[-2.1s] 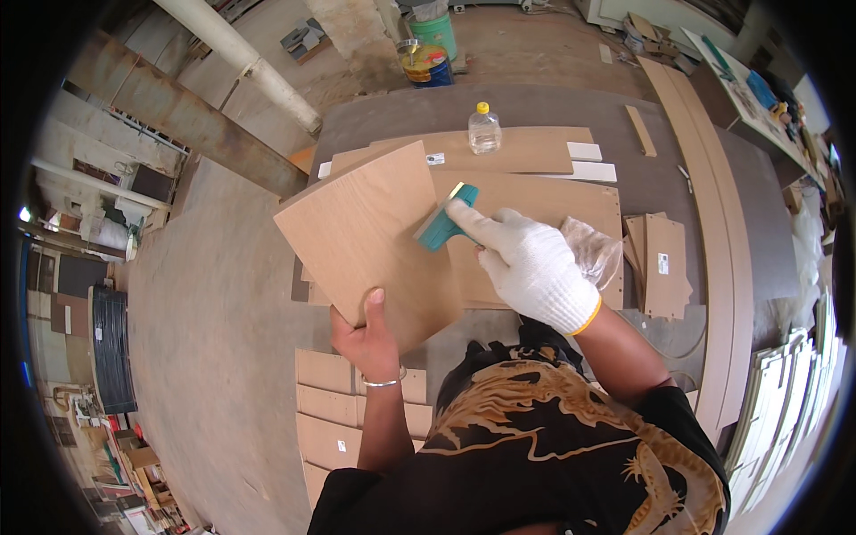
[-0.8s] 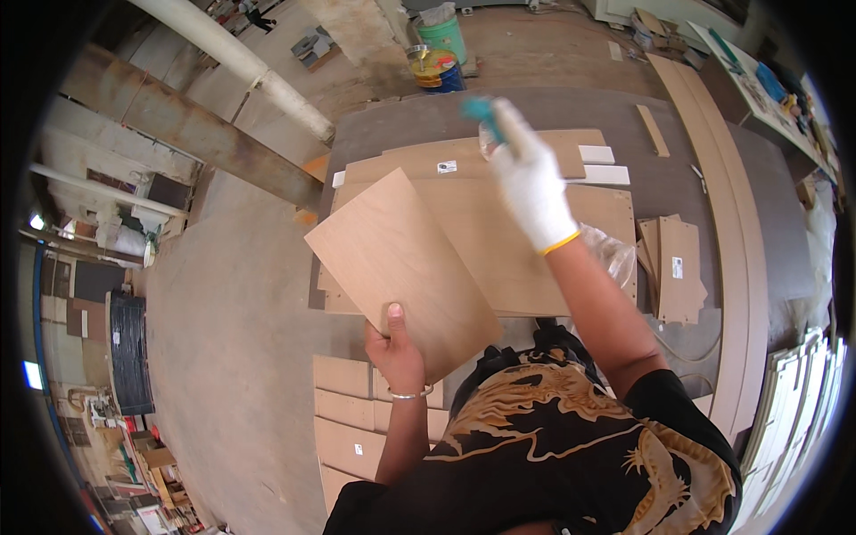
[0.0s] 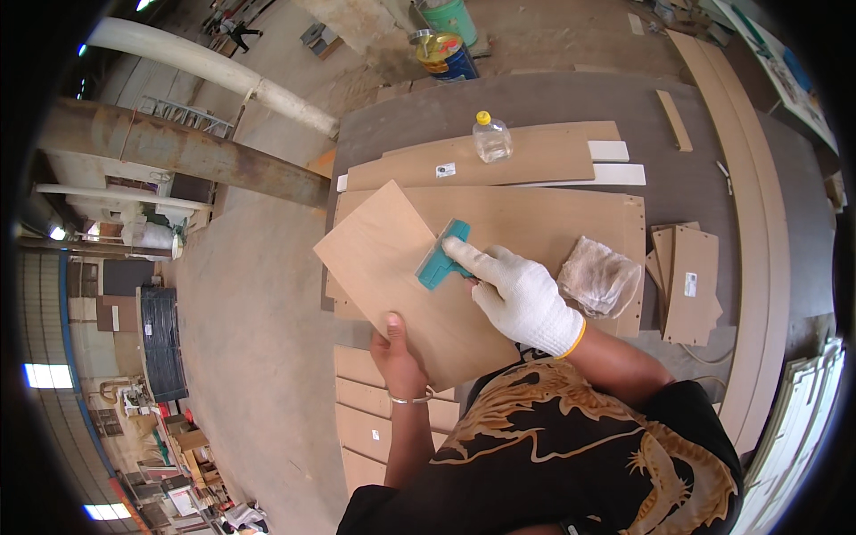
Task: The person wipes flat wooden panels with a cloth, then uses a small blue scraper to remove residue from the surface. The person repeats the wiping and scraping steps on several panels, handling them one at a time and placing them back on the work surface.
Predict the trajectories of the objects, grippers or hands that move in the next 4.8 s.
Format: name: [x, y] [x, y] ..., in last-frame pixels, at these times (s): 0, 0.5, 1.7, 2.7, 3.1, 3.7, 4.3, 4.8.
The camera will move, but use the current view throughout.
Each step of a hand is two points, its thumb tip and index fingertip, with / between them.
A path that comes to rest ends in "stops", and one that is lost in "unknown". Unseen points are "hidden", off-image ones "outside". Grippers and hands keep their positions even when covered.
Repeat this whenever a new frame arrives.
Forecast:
small wooden panel: [412, 285] [450, 264] [405, 328] [384, 479] [395, 502] [397, 508] stops
blue scraper: [444, 257] [488, 195] [658, 192] hidden hidden hidden hidden hidden
left hand: [389, 313]/[397, 305] [413, 310]/[416, 306] [416, 351]/[426, 348] [421, 442]/[429, 446] [443, 491]/[441, 492] [429, 481]/[424, 488] [438, 494]/[426, 503] [435, 490]/[431, 497]
right hand: [480, 286]/[455, 246] [477, 245]/[485, 171] [557, 282]/[543, 265] [486, 369]/[485, 369] [480, 396]/[485, 395] [478, 420]/[485, 417] [471, 426]/[477, 423] [473, 429]/[480, 427]

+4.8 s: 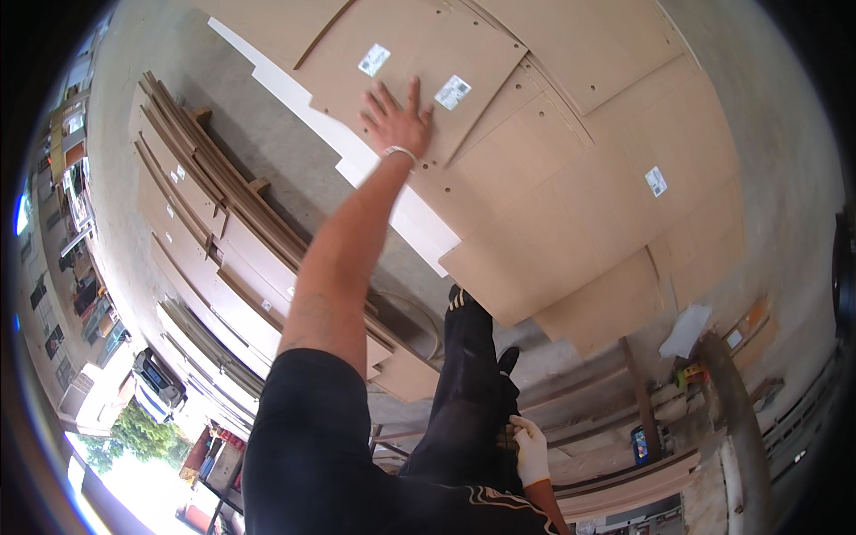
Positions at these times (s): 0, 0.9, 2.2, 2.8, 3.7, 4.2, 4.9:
small wooden panel: [452, 88] [459, 93] [421, 16] [430, 16] [449, 40] hidden hidden
small wooden panel: [372, 58] [371, 103] [366, 77] [364, 72] [377, 107] hidden hidden
small wooden panel: [454, 507] [454, 507] [454, 507] [454, 507] [454, 507] [454, 507] [443, 492]
left hand: [429, 105]/[412, 77] [438, 92]/[424, 62] [414, 28]/[371, 25] [431, 54]/[396, 32] [511, 350]/[504, 345] [598, 447]/[601, 449] [585, 492]/[585, 488]
right hand: [518, 428]/[511, 419] [524, 430]/[518, 421] [516, 419]/[510, 411] [522, 418]/[515, 410] [514, 445]/[511, 433] [493, 502]/[498, 495] [428, 489]/[422, 481]

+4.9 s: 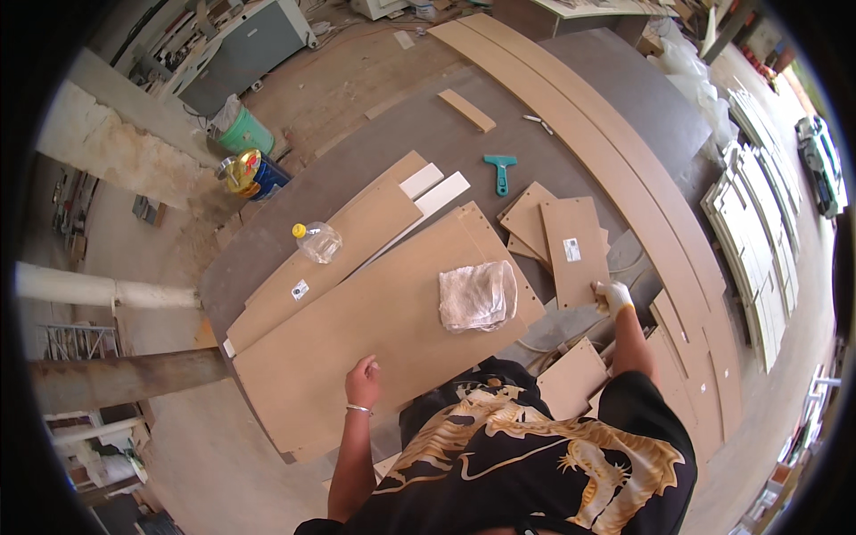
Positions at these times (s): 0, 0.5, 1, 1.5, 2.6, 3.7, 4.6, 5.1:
small wooden panel: [574, 251] [415, 327] [377, 354] [417, 342] [461, 320] [453, 311] stops
pale wiping cloth: [477, 296] [477, 296] [468, 280] [570, 246] [417, 292] [501, 314] [476, 331] [472, 364]
left hand: [375, 363]/[375, 355] [406, 356]/[408, 367] [377, 378]/[367, 389] [410, 366]/[393, 374] [457, 355]/[435, 333] [472, 365]/[466, 338] [444, 319]/[448, 289] [447, 311]/[447, 279]
right hand: [593, 282]/[597, 281] [467, 359]/[464, 347] [468, 294]/[465, 279] [594, 255]/[583, 232] [413, 300]/[410, 285] [530, 313]/[504, 299] [471, 344]/[471, 319] [461, 381]/[455, 356]

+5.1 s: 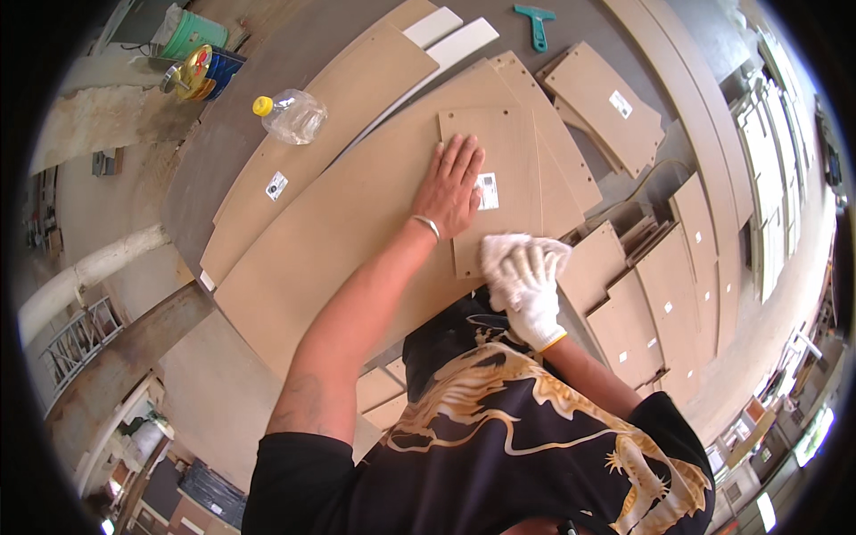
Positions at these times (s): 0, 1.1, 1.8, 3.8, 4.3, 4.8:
small wooden panel: [491, 190] [483, 209] [456, 213] [459, 205] stops
pale wiping cloth: [519, 262] [580, 285] [551, 252] [479, 276] [510, 272] [506, 246]
left hand: [478, 190]/[477, 149] [509, 265]/[519, 239] [468, 281]/[470, 288] [489, 195]/[440, 150] [474, 202]/[438, 156] [454, 191]/[438, 164]
right hand: [500, 281]/[494, 249] [579, 291]/[585, 274] [531, 266]/[533, 243] [461, 303]/[445, 278] [506, 290]/[488, 272] [483, 281]/[469, 245]

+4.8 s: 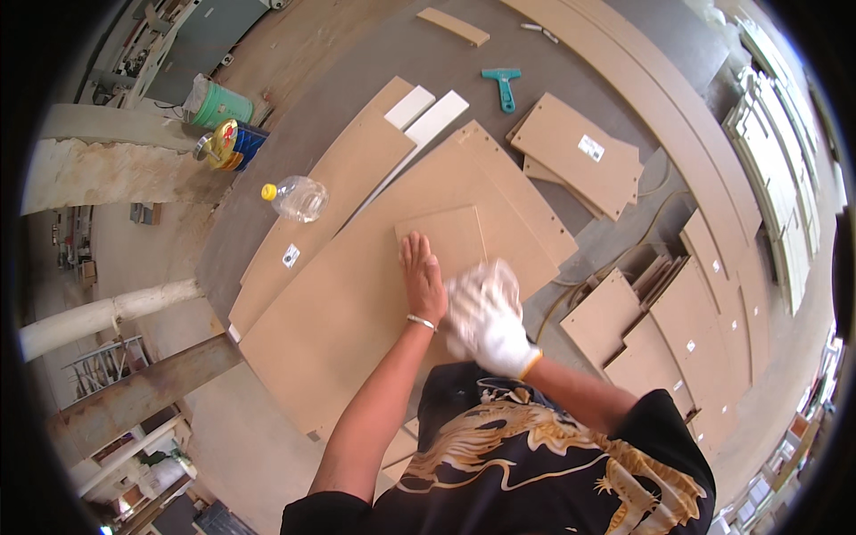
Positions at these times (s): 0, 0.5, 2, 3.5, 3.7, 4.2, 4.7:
small wooden panel: [445, 272] [428, 280] [427, 281] [442, 283] stops
pale wiping cloth: [477, 305] [496, 250] [467, 262] stops
left hand: [437, 258]/[424, 235] [429, 243]/[399, 218] [406, 207]/[395, 187] [402, 206]/[388, 199] stops
right hand: [467, 338]/[452, 306] [498, 307]/[485, 262] [453, 207]/[447, 205] [449, 192]/[441, 192] [448, 190]/[438, 190] [446, 189]/[438, 189] [439, 186]/[431, 187]

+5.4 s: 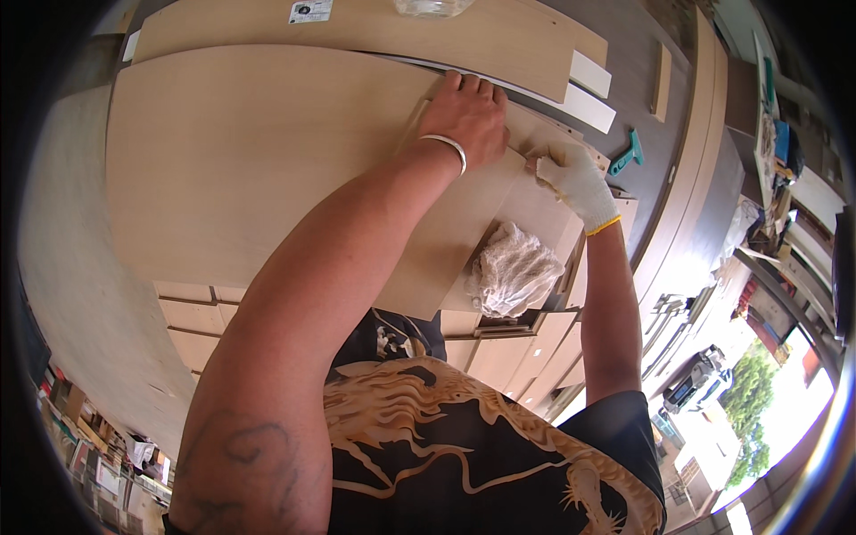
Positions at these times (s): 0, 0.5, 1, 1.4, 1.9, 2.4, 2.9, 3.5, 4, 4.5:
small wooden panel: [441, 227] [447, 227] [442, 226] [440, 226] [441, 226] [432, 223] [431, 224] [421, 220] stops
left hand: [491, 119]/[484, 98] [492, 121]/[485, 94] [495, 122]/[487, 96] [493, 119]/[487, 98] [494, 121]/[488, 93] [491, 121]/[485, 91] [493, 124]/[487, 90] [484, 116]/[481, 94] [474, 112]/[477, 89] [476, 115]/[481, 89]
right hand: [536, 164]/[528, 166] [537, 161]/[536, 166] [533, 164]/[531, 160] [535, 163]/[526, 165] [529, 157]/[528, 167] [531, 173]/[523, 176] [525, 163]/[520, 171] [538, 178]/[526, 185] [515, 167]/[500, 175] [516, 150]/[517, 161]

